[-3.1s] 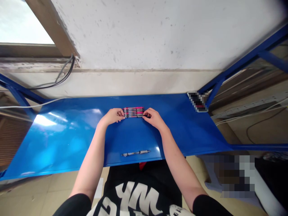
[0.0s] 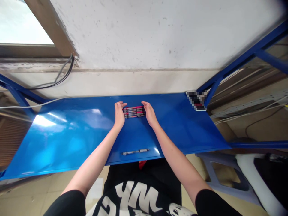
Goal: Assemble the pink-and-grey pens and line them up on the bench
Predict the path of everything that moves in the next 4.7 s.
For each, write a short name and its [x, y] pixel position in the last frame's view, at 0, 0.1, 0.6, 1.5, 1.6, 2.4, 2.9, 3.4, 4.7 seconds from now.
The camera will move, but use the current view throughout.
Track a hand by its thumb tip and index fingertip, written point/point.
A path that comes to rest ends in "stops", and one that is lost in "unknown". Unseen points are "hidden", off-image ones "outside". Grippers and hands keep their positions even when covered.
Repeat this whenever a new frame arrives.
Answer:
grey pen with dark blue tip: [135, 152] [135, 152] [135, 152] [135, 152] [136, 151] [136, 108] [140, 109] stops
left hand: [118, 103]/[123, 103] [118, 103]/[123, 103] [118, 103]/[123, 104] [112, 102]/[118, 102] [112, 102]/[118, 102] [127, 105]/[128, 104] [133, 110]/[133, 111] [133, 111]/[134, 110] [133, 111]/[133, 108]
right hand: [146, 105]/[141, 101] [147, 104]/[141, 101] [146, 104]/[140, 104] [143, 153]/[141, 149] [143, 150]/[142, 150] [143, 107]/[142, 110] [148, 105]/[147, 109] [147, 106]/[147, 109] [146, 107]/[145, 108]

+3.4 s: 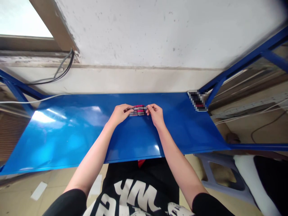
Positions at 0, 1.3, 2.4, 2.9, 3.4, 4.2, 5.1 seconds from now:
left hand: [133, 110]/[134, 108] [133, 109]/[133, 106] [134, 110]/[132, 111] [131, 106]/[127, 115] [132, 108]/[129, 112] [133, 110]/[138, 108] [133, 110]/[134, 112]
right hand: [147, 105]/[147, 108] [147, 106]/[146, 106] [145, 106]/[145, 107] [143, 108]/[145, 108] [144, 108]/[145, 107] [144, 108]/[141, 107] [151, 103]/[147, 105]

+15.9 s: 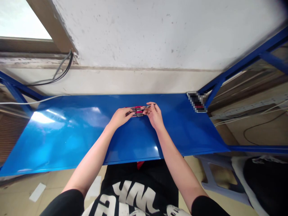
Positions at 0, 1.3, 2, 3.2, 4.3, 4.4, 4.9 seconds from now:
right hand: [152, 103]/[148, 105] [150, 104]/[146, 105] [148, 106]/[144, 106] [142, 110]/[141, 109] [147, 107]/[147, 106] [148, 106]/[147, 106] [144, 109]/[143, 108]

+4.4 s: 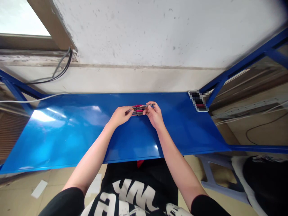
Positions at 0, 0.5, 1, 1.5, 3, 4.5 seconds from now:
left hand: [132, 111]/[134, 112] [134, 111]/[136, 112] [133, 110]/[132, 108] [130, 108]/[132, 107] [131, 110]/[132, 108] [129, 105]/[126, 111]
right hand: [148, 105]/[148, 105] [144, 108]/[143, 107] [142, 110]/[143, 108] [142, 109]/[143, 108] [143, 109]/[144, 107] [141, 110]/[142, 111]

